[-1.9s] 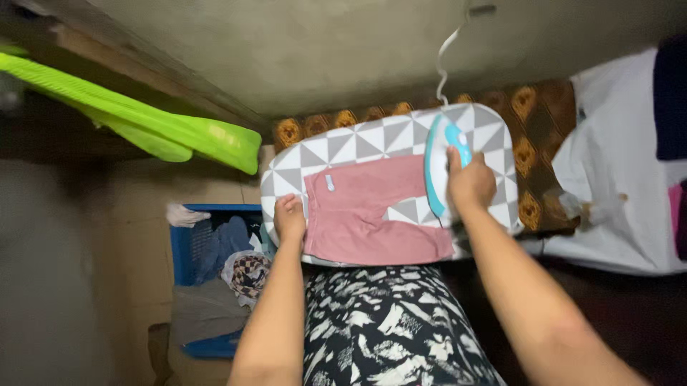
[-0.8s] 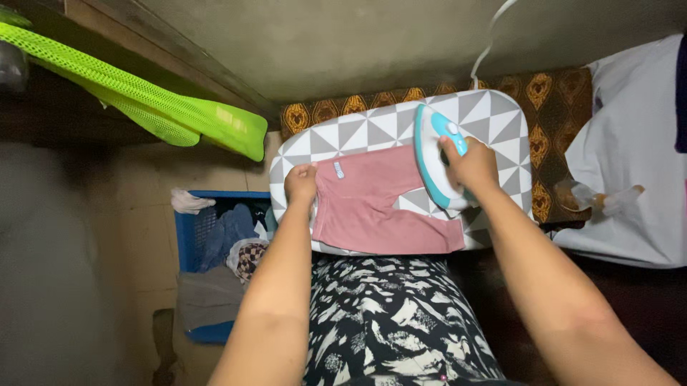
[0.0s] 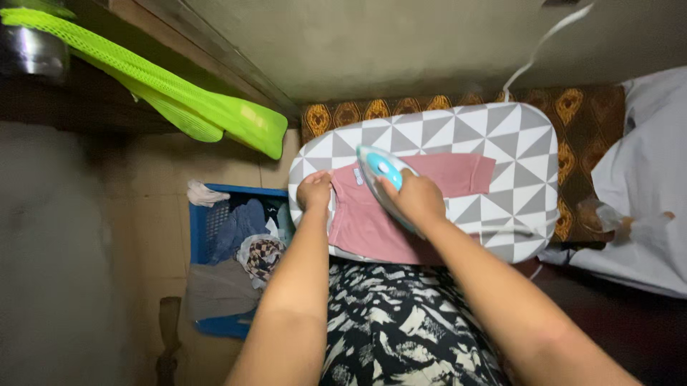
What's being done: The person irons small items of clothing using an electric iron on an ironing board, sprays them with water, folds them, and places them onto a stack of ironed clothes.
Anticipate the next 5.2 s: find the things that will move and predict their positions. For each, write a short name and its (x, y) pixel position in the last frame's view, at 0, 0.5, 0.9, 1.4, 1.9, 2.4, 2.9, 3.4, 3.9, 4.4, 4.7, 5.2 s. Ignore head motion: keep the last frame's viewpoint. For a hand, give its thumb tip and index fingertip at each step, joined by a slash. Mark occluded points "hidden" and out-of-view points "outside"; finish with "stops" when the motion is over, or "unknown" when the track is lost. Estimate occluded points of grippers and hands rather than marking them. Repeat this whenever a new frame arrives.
blue and white electric iron: (393, 189) (377, 187) (384, 193) (402, 191) (439, 195) (449, 213) (487, 170) (538, 154) (551, 215) stops
small pink pants: (399, 209) (402, 206) (409, 201) (409, 201) (393, 207) (398, 211) (401, 211) (415, 215) (491, 288) (530, 342) (562, 311) (512, 242)
left hand: (331, 174)/(327, 173) (331, 172)/(329, 171) (317, 181)/(318, 179) (318, 178)/(322, 175) (350, 191)/(334, 190) (337, 188)/(331, 188) (331, 185)/(325, 185) (345, 189)/(333, 185) (450, 235)/(440, 233) (396, 284)/(400, 270) (477, 210)/(484, 195) (410, 204)/(425, 200)
right hand: (381, 180)/(402, 177) (364, 181)/(387, 181) (368, 191)/(390, 188) (388, 183)/(411, 181) (431, 180)/(453, 187) (452, 195)/(468, 204) (493, 156)/(511, 167) (544, 130)/(568, 137) (457, 258)/(449, 216) (623, 321)/(618, 289) (651, 291)/(659, 263) (562, 331)/(573, 314)

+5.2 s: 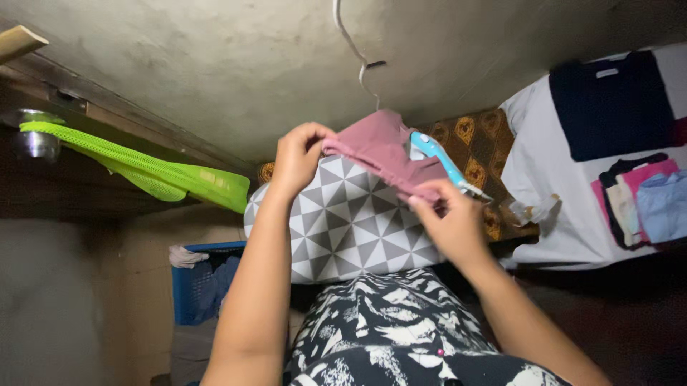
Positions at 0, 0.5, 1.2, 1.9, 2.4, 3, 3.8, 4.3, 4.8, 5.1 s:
small pink pants: (381, 152) (362, 203) (348, 206) (340, 207) stops
clear spray bottle with orange collar: (531, 211) (531, 211) (531, 211) (525, 219) (475, 205) (439, 217) (397, 230) (408, 247) (513, 246) (540, 215)
left hand: (323, 142)/(331, 137) (298, 202)/(299, 194) (307, 211)/(306, 204) (361, 190)/(362, 184) (472, 255)/(478, 196) (439, 269)/(395, 224) (319, 314)/(314, 305) (312, 302)/(308, 293) (348, 265)/(343, 258) (361, 250)/(356, 244)
right hand: (414, 200)/(421, 191) (330, 255)/(336, 246) (467, 231)/(481, 227) (537, 214)/(547, 214) (519, 193)/(509, 188) (417, 223)/(411, 215) (368, 241)/(373, 240) (382, 262)/(386, 251) (492, 244)/(501, 230) (530, 204)/(547, 196)

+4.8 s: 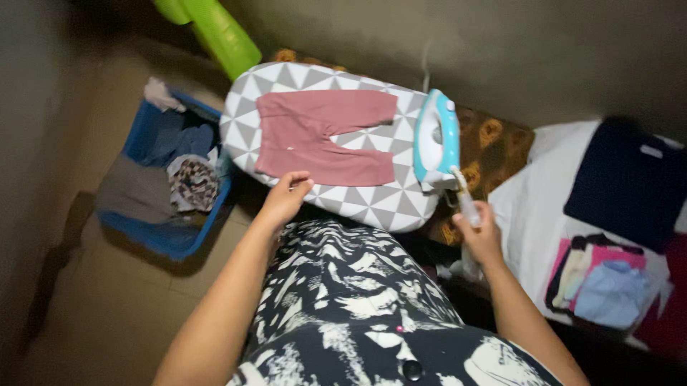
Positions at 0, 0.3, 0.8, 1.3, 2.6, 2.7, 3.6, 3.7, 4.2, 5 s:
blue and white electric iron: (437, 139) (437, 139) (437, 139) (444, 131) (321, 173) (325, 175) (349, 165) (341, 165) (420, 176) (348, 176)
small pink pants: (320, 136) (320, 136) (320, 136) (320, 136) (308, 141) (307, 143) (331, 139) (329, 137) (323, 139) (329, 135)
clear spray bottle with orange collar: (470, 231) (505, 215) (490, 203) (484, 208) stops
left hand: (310, 182)/(307, 176) (329, 173)/(325, 168) (331, 167)/(327, 161) (316, 165)/(311, 161) (256, 151)/(246, 154) (254, 153)/(246, 158) (272, 180)/(270, 180) (274, 171)/(271, 173) (280, 162)/(269, 164) (282, 174)/(287, 166)
right hand: (457, 215)/(470, 207) (502, 198)/(519, 197) (497, 200)/(509, 191) (446, 146)/(461, 137) (310, 181)/(333, 173) (316, 182)/(338, 173) (342, 178)/(358, 167) (335, 177)/(351, 166) (417, 179)/(437, 176) (342, 192)/(353, 179)

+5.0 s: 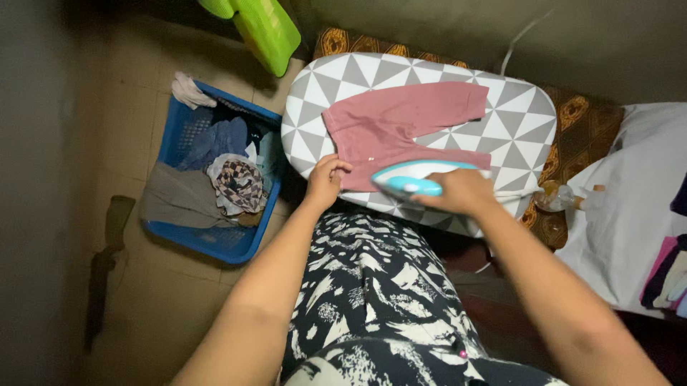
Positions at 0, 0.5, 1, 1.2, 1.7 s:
blue and white electric iron: (422, 183) (418, 182) (430, 187) (400, 183) (410, 194)
small pink pants: (401, 137) (413, 139) (413, 139) (413, 139) (408, 151)
left hand: (341, 174)/(347, 167) (333, 178)/(341, 152) (313, 158)/(314, 141) (323, 159)/(322, 146) (343, 162)/(328, 160)
right hand: (417, 202)/(425, 184) (410, 200)/(422, 183) (420, 202)/(431, 187) (390, 204)/(403, 188) (397, 212)/(407, 196)

